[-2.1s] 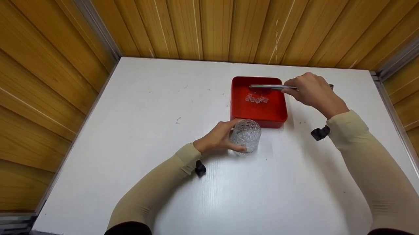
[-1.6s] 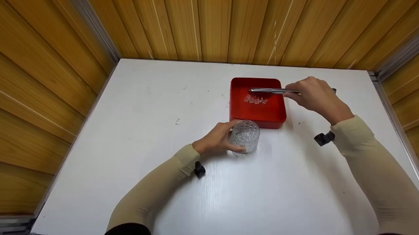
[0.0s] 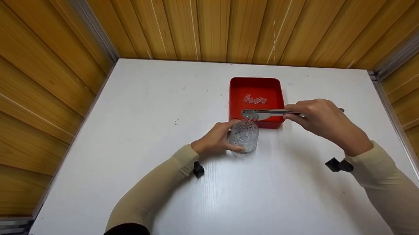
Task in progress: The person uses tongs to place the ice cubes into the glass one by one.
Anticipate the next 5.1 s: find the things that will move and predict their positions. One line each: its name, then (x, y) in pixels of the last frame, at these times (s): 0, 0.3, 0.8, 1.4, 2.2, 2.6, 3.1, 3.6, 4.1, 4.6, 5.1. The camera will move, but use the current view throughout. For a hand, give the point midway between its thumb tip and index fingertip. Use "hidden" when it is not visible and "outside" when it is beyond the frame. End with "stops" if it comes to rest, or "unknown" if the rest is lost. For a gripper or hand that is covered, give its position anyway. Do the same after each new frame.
metal tongs: (276, 112) (275, 118) (274, 119) (273, 120) (273, 120) (274, 116) (274, 106) (275, 100) (279, 95) (281, 94) (282, 93)
right hand: (288, 119) (286, 125) (285, 126) (285, 126) (285, 126) (285, 122) (285, 113) (287, 108) (290, 103) stops

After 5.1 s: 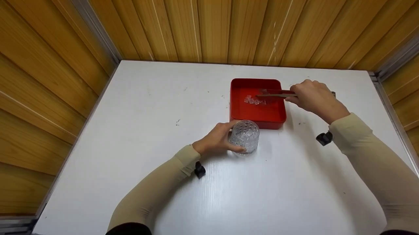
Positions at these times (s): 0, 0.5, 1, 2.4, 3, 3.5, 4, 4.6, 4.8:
clear ice cube: (264, 102) (265, 103) (265, 102) (263, 102) (263, 101) (261, 98) (257, 96) (252, 95) (250, 97)

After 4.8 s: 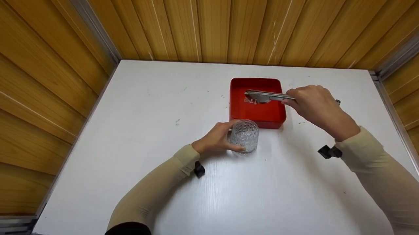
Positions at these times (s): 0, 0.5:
right hand: (289, 106) (290, 115)

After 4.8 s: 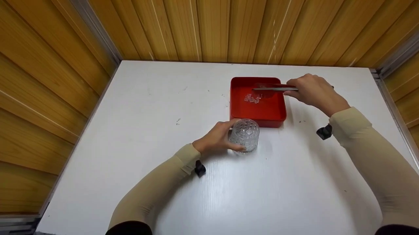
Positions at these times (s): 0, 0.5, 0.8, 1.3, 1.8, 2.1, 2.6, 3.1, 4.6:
metal tongs: (280, 87) (280, 87) (280, 88) (279, 88) (278, 88) (278, 88) (279, 87) (279, 87) (276, 100)
right hand: (290, 96) (291, 96) (290, 97) (289, 96) (287, 95) (287, 95) (288, 94) (288, 95) (287, 107)

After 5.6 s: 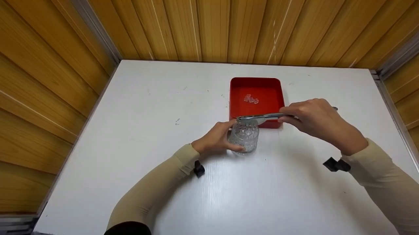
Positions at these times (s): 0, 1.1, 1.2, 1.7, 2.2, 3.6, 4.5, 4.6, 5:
metal tongs: (272, 116) (271, 117) (271, 116) (273, 111) (275, 101) (279, 90) stops
right hand: (285, 123) (284, 125) (283, 124) (285, 118) (287, 109) (289, 98) stops

